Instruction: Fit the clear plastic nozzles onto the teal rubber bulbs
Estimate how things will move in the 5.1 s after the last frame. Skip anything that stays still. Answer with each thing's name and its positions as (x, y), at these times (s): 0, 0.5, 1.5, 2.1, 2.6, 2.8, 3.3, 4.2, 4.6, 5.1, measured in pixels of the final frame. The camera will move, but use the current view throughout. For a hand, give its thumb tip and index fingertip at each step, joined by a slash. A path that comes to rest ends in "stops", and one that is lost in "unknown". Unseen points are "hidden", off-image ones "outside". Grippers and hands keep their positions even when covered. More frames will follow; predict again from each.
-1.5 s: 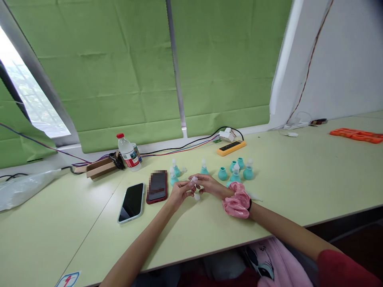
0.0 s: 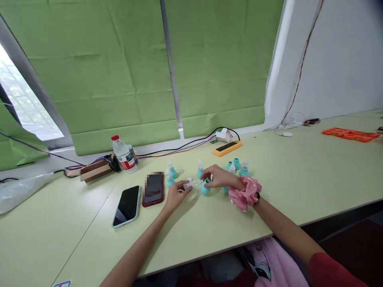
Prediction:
teal rubber bulb: (205, 187) (198, 190) (199, 191) (204, 196) (203, 181) (202, 182) (202, 182) (202, 186) stops
clear plastic nozzle: (189, 185) (187, 185) (191, 189) (194, 191) (201, 169) (200, 172) (199, 172) (195, 180) (195, 179) (192, 180)
small clear plastic tip: hidden hidden hidden hidden hidden hidden hidden (190, 189) (188, 179) (187, 177)
left hand: (191, 187)/(191, 182) (185, 179)/(187, 182) (194, 189)/(196, 188) (190, 184)/(195, 182) (193, 194)/(197, 186) (192, 194)/(197, 188) (190, 189)/(194, 182) (194, 190)/(195, 188) (186, 178)/(187, 177) (185, 176)/(186, 178)
right hand: (207, 186)/(202, 182) (195, 196)/(198, 195) (196, 197)/(195, 197) (193, 192)/(196, 199) (198, 173)/(198, 177) (197, 174)/(198, 179) (196, 177)/(198, 184) (193, 184)/(197, 188) stops

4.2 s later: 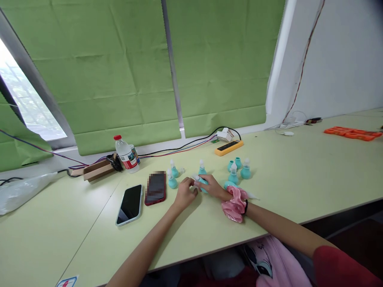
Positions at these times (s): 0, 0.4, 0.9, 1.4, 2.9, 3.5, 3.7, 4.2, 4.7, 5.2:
teal rubber bulb: (203, 185) (203, 185) (202, 184) (202, 185) (206, 191) (201, 190) (202, 190) (205, 194) (210, 169) (212, 170)
clear plastic nozzle: (197, 179) (197, 177) (194, 179) (194, 181) (193, 183) (193, 187) (193, 187) (193, 184) (204, 164) (211, 165)
small clear plastic tip: (192, 188) (190, 177) (189, 176) (191, 179) (189, 181) (190, 185) (190, 185) (190, 183) (202, 162) (210, 162)
left hand: (195, 189)/(197, 187) (188, 177)/(189, 176) (187, 175)/(188, 176) (190, 177)/(191, 180) (189, 178)/(191, 182) (193, 182)/(189, 188) (192, 182)/(189, 187) (190, 178)/(190, 185) (191, 183)/(193, 180) (190, 189)/(194, 177)
right hand: (195, 182)/(199, 187) (196, 181)/(199, 185) (196, 184)/(199, 188) (196, 185)/(198, 187) (196, 182)/(197, 194) (195, 191)/(199, 191) (193, 190)/(197, 193) (193, 186)/(195, 192) (203, 168)/(203, 166) (211, 169)/(209, 162)

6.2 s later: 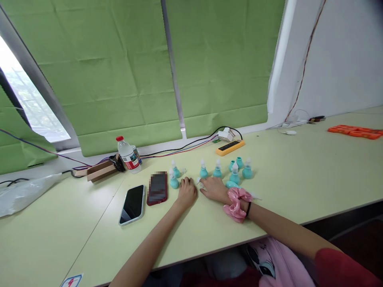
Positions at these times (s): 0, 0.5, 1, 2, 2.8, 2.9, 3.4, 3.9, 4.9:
right hand: (202, 189)/(202, 183) (204, 185)/(198, 185) (203, 190)/(202, 185) (201, 180)/(202, 180) (200, 186)/(195, 185) stops

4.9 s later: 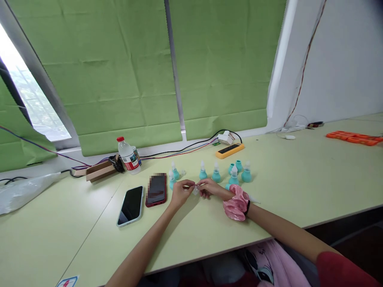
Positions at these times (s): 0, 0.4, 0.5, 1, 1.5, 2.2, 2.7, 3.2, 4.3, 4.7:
left hand: (193, 186)/(196, 186) (189, 190)/(196, 184) (189, 190)/(195, 184) (190, 191)/(195, 186) (189, 188)/(190, 181) (196, 184)/(198, 187) stops

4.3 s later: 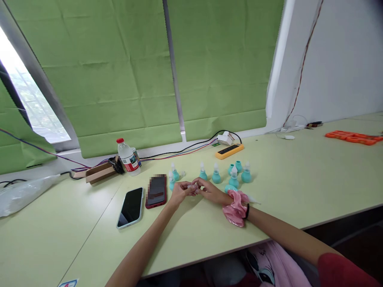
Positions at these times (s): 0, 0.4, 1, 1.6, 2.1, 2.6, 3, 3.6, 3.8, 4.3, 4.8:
left hand: (197, 186)/(199, 187) (197, 186)/(199, 187) (197, 187)/(198, 187) (198, 187)/(199, 188) (194, 183)/(196, 188) (196, 186)/(192, 193) (196, 186)/(192, 193) (197, 186)/(193, 193) (196, 185)/(192, 193) (195, 183)/(190, 192) (199, 187)/(200, 191)
right hand: (196, 190)/(192, 186) (197, 190)/(192, 186) (196, 190)/(192, 186) (196, 191)/(193, 187) (195, 190)/(193, 186) (195, 191)/(193, 187) (195, 191)/(193, 188) (194, 192)/(193, 187) (195, 191)/(194, 188) (198, 189)/(197, 181) (240, 151)/(240, 148)

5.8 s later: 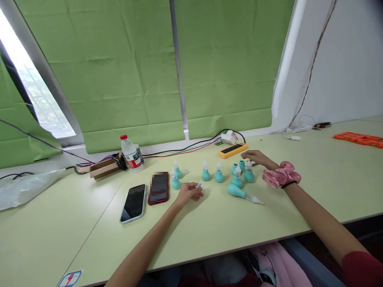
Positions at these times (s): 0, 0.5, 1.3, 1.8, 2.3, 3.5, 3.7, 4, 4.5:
teal rubber bulb: (242, 166) (229, 174) (201, 191) (203, 187) (204, 189) (203, 193) (204, 193) (204, 192) (208, 197)
left hand: (203, 188)/(204, 189) (203, 189)/(204, 188) (197, 183)/(195, 180) (195, 180)/(194, 175) (196, 181)/(193, 185) (192, 182)/(188, 193) (192, 183)/(187, 193) (192, 184)/(188, 193) (194, 185)/(189, 196)

